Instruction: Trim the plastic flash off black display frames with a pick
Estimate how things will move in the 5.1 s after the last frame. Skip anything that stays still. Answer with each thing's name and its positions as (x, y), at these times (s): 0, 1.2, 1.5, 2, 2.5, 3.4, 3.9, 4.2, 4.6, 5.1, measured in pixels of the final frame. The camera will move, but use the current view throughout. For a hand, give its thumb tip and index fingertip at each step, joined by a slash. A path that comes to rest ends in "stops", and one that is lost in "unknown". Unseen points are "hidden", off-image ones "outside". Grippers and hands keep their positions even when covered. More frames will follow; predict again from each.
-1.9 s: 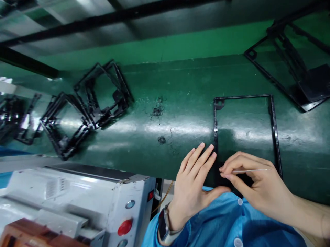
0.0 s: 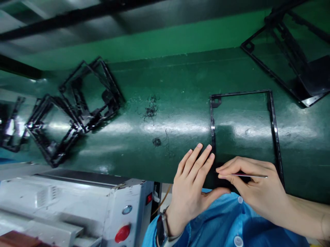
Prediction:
pink-handled metal pick: (244, 175) (244, 176) (242, 176) (243, 176) (242, 176) (243, 176) (224, 128) (214, 133) stops
left hand: (229, 187)/(215, 156) (227, 186)/(214, 156) (225, 181)/(215, 156) (223, 181)/(215, 155) (225, 182)/(216, 155) (228, 186)/(216, 154) (213, 175)/(215, 175) (210, 171)/(212, 176) (198, 173)/(202, 179) (210, 168)/(212, 170)
right hand: (224, 170)/(224, 182) (225, 170)/(225, 182) (226, 170)/(224, 182) (228, 170)/(225, 184) (226, 170)/(224, 184) (226, 170)/(224, 182) (217, 147)/(218, 155) (211, 146)/(212, 153) stops

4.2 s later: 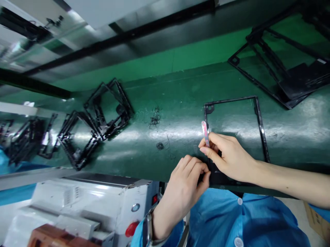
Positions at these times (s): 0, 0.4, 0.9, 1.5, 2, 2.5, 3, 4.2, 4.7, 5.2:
black plastic display frame: (236, 141) (236, 141) (236, 141) (236, 141) (236, 141) (236, 141) (238, 143) hidden hidden (266, 194)
pink-handled metal pick: (206, 136) (206, 135) (207, 135) (207, 134) (208, 134) (237, 171) (252, 196) hidden hidden hidden
left hand: (206, 170)/(207, 175) (195, 172)/(198, 177) (205, 168)/(207, 170) (196, 171)/(202, 177) (175, 159)/(178, 159) (210, 186)/(212, 179) (214, 186)/(212, 179) (239, 187)/(237, 164) (219, 162)/(208, 135) (151, 166)/(197, 134)
right hand: (203, 148)/(205, 153) (204, 147)/(205, 152) (203, 146)/(206, 151) (204, 146)/(206, 151) (204, 145)/(206, 151) (248, 174)/(233, 175) (250, 187)/(252, 195) unknown

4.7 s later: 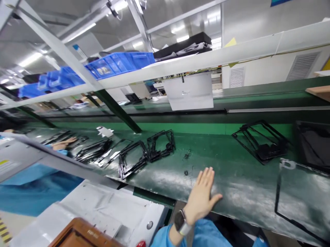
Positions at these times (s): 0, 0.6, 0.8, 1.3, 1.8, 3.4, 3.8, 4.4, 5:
black plastic display frame: hidden (243, 193) (225, 185) (238, 198) (240, 199) (247, 195) (247, 194) (242, 193) (242, 192)
pink-handled metal pick: hidden hidden outside outside outside hidden (243, 186) (219, 180) (220, 181)
left hand: (223, 196)/(217, 172) (200, 166)/(213, 165) (212, 180)/(209, 169) (214, 181)/(214, 168) (216, 181)/(216, 169) (220, 179)/(220, 173) (225, 232)/(220, 204) (215, 219)/(214, 209) (214, 219)/(213, 207)

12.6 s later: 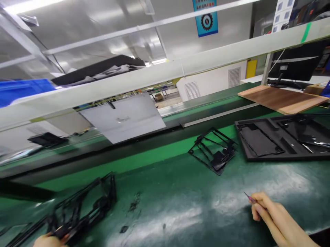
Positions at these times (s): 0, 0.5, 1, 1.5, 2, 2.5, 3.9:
pink-handled metal pick: (253, 200) (224, 163) (225, 188) (211, 242) outside outside (217, 171)
black plastic display frame: (214, 149) (212, 148) (207, 151) (184, 188) (186, 188) (186, 188) (187, 183)
right hand: (258, 207)/(252, 209) (228, 163)/(222, 162) (224, 178)/(218, 178) (211, 229)/(198, 231) (210, 243)/(199, 244) (204, 238)/(199, 241) (215, 173)/(213, 173)

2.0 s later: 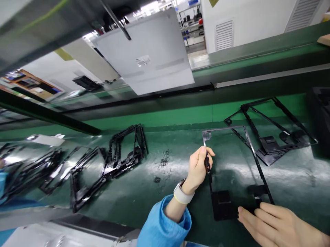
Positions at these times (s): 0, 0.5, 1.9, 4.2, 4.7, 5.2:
pink-handled metal pick: outside outside (281, 161) hidden hidden (277, 180)
black plastic display frame: (236, 173) (237, 173) (233, 164) (233, 187) (234, 190) (238, 189)
left hand: (205, 146)/(212, 156) (207, 146)/(211, 157) (203, 150)/(209, 159) (209, 163)/(210, 161) (193, 156)/(211, 162) (195, 152)/(210, 161)
right hand: (261, 241)/(238, 226) (251, 230)/(243, 228) (277, 163)/(269, 160) unknown

